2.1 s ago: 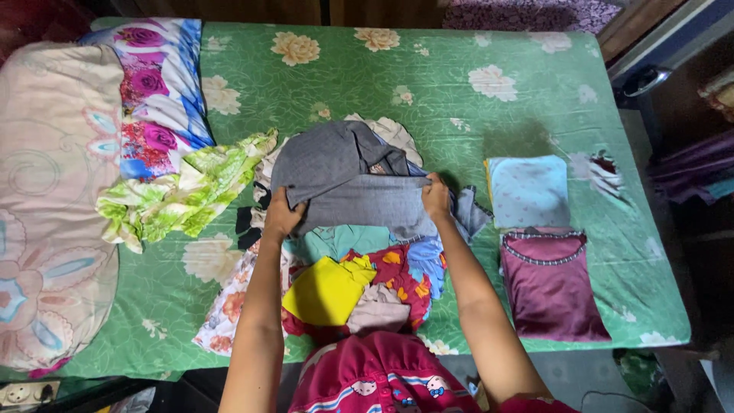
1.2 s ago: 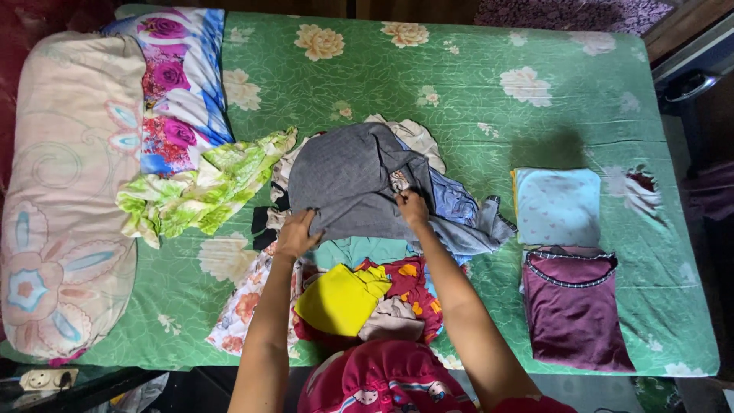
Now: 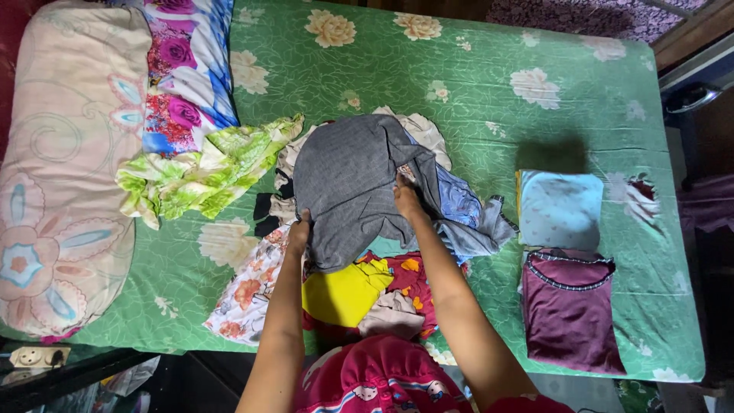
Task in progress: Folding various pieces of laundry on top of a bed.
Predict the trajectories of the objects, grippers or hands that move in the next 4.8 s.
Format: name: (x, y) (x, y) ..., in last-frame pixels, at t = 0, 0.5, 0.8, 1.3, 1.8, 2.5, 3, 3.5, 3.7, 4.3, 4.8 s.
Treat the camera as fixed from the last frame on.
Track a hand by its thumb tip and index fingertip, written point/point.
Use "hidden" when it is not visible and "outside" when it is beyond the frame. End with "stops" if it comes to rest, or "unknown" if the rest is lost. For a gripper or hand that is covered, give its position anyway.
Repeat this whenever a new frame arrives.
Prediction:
grey ribbed shirt: (356, 187) (351, 188) (352, 181) (369, 178) (367, 183) (368, 184) (356, 188) (366, 191) (364, 192) (356, 200) (374, 190)
left hand: (307, 207)/(303, 222) (291, 194)/(291, 193) (286, 170)/(276, 173) (305, 184)/(297, 154) (285, 165)/(278, 150) (288, 169)/(285, 158) (274, 149)/(269, 140) (291, 184)/(287, 164) (284, 162)/(281, 158) (294, 142)/(280, 133) (345, 215)/(337, 222)
right hand: (393, 184)/(398, 168) (397, 171)/(403, 180) (411, 153)/(415, 161) (447, 133)/(444, 147) (445, 141)/(452, 154) (438, 149)/(442, 146) (407, 186)/(425, 165) (433, 168)/(433, 160) (431, 174)/(434, 170) (413, 201)/(427, 190) (413, 205)/(417, 200)

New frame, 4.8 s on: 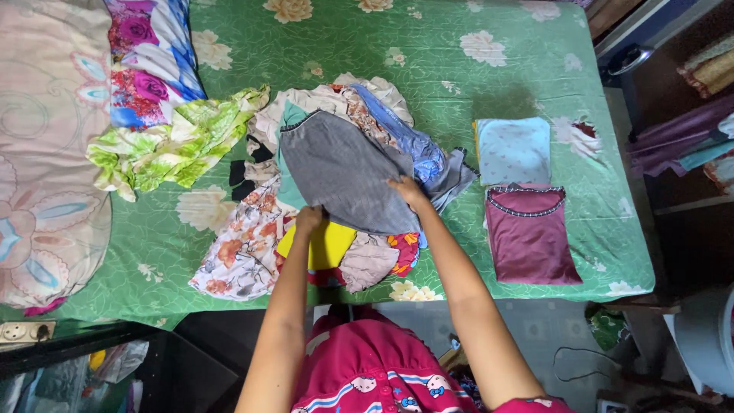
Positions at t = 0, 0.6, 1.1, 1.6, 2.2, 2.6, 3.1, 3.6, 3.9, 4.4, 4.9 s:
grey ribbed shirt: (346, 172) (344, 170) (347, 170) (353, 173) (362, 158) (368, 149) (376, 153) (377, 143) (376, 146) (370, 131) (373, 133)
left hand: (321, 198)/(315, 207) (331, 209)/(329, 216) (325, 192)/(328, 201) (339, 219)/(327, 230) (319, 159)/(322, 158) (316, 127)/(318, 133) (345, 163)/(348, 164) (350, 140)/(358, 140) (341, 135)/(335, 126) (320, 104)/(320, 103) (335, 118)/(321, 123)
right hand: (384, 180)/(388, 179) (388, 176)/(388, 178) (395, 176)/(398, 176) (402, 165)/(402, 166) (409, 137)/(407, 138) (417, 104)/(408, 104) (411, 114)/(400, 115) (413, 104)/(400, 107) (417, 103)/(407, 104) (425, 89)/(415, 90) (420, 71)/(412, 70)

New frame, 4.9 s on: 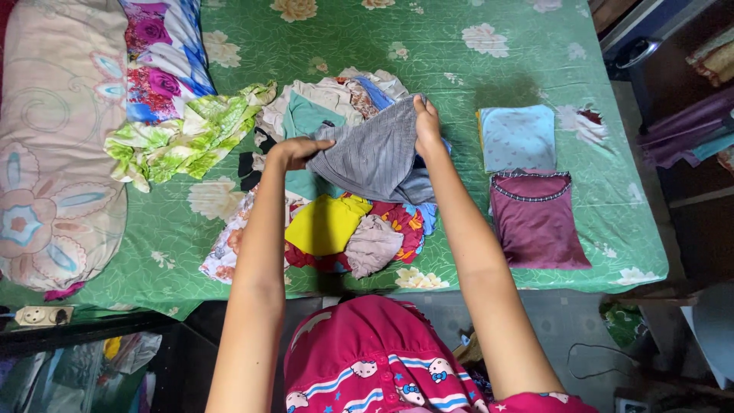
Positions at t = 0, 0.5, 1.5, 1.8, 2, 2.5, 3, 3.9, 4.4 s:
grey ribbed shirt: (372, 155) (369, 154) (361, 117) (364, 124) (361, 131) (355, 134) (354, 141) (369, 153) (355, 130)
left hand: (332, 141)/(320, 146) (340, 162)/(334, 176) (301, 48)/(313, 52) (309, 78)/(310, 84) (308, 85)/(311, 88) (305, 96)/(302, 104) (310, 104)/(300, 87) (328, 130)/(332, 143) (303, 86)/(302, 83)
right hand: (417, 94)/(411, 92) (403, 91)/(394, 91) (425, 39)/(415, 45) (429, 50)/(425, 52) (417, 74)/(428, 53) (411, 84)/(422, 62) (410, 98)/(430, 67) (419, 83)/(416, 67) (433, 77)/(430, 64)

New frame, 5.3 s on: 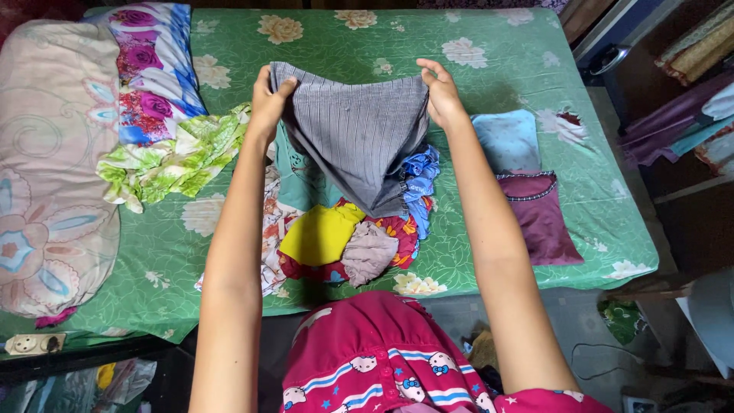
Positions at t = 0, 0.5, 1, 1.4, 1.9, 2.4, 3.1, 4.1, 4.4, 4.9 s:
grey ribbed shirt: (356, 135) (354, 108) (350, 131) (348, 151) (346, 169) (346, 168) (344, 167) (331, 121) (328, 144) (310, 112)
left hand: (293, 77)/(287, 68) (279, 72)/(280, 38) (289, 83)/(288, 47) (300, 114)/(280, 91) (290, 133)/(279, 108) (290, 124)/(286, 105) (297, 133)/(284, 112) (244, 61)/(212, 27) (255, 84)/(231, 61) (217, 59)/(184, 23)
right hand: (421, 68)/(417, 57) (421, 53)/(428, 23) (405, 72)/(407, 47) (403, 102)/(419, 82) (398, 130)/(422, 116) (395, 122)/(400, 127) (413, 124)/(417, 107) (423, 49)/(422, 17) (381, 98)/(402, 51) (404, 42)/(415, 16)

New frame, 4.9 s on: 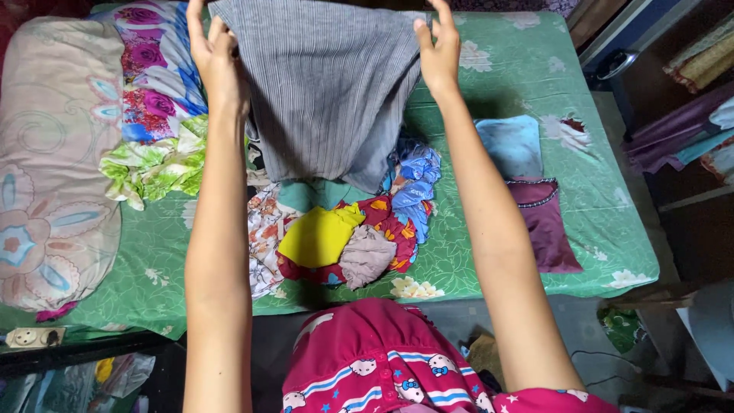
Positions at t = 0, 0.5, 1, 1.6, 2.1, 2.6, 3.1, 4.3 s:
grey ribbed shirt: (321, 89) (337, 118) (341, 132) (335, 132) (346, 144) (347, 156) (350, 161) (339, 140)
left hand: (232, 33)/outside (255, 75)/(205, 42) (255, 73)/(227, 40) (250, 83)/(225, 53) (299, 126)/(263, 86) (279, 135)/(271, 112) (287, 131)/(271, 109) (264, 81)/(246, 61)
right hand: (417, 21)/outside (427, 38)/(427, 15) (412, 64)/(410, 45) (413, 69)/(425, 35) (406, 90)/(419, 68) (396, 115)/(408, 86) (403, 119)/(403, 105) (398, 82)/(402, 56)

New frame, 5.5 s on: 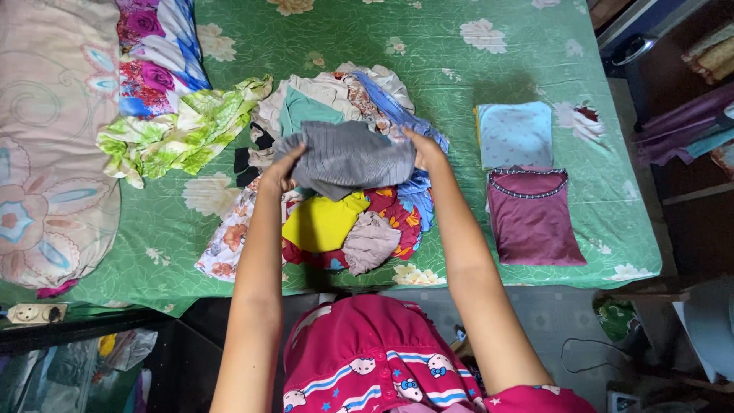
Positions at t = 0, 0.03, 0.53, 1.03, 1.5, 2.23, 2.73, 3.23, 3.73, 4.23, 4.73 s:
grey ribbed shirt: (347, 157) (347, 159) (343, 166) (344, 158) (312, 135) (333, 144) (330, 176) (335, 183) (332, 167) (330, 147) (347, 171)
left hand: (303, 144)/(309, 154) (307, 148)/(311, 159) (301, 170)/(305, 177) (286, 143)/(278, 152) (219, 95)/(227, 107) (253, 99)/(251, 112) (300, 169)/(292, 166) (302, 176)/(304, 178) (277, 141)/(272, 137) (262, 101)/(265, 98) (307, 148)/(313, 159)
right hand: (401, 129)/(395, 137) (400, 133)/(393, 144) (394, 165)/(393, 164) (402, 127)/(406, 123) (369, 94)/(368, 97) (397, 92)/(402, 93) (375, 145)/(378, 139) (376, 173)/(385, 171) (371, 169)/(392, 142) (381, 118)/(381, 117) (384, 136)/(393, 126)

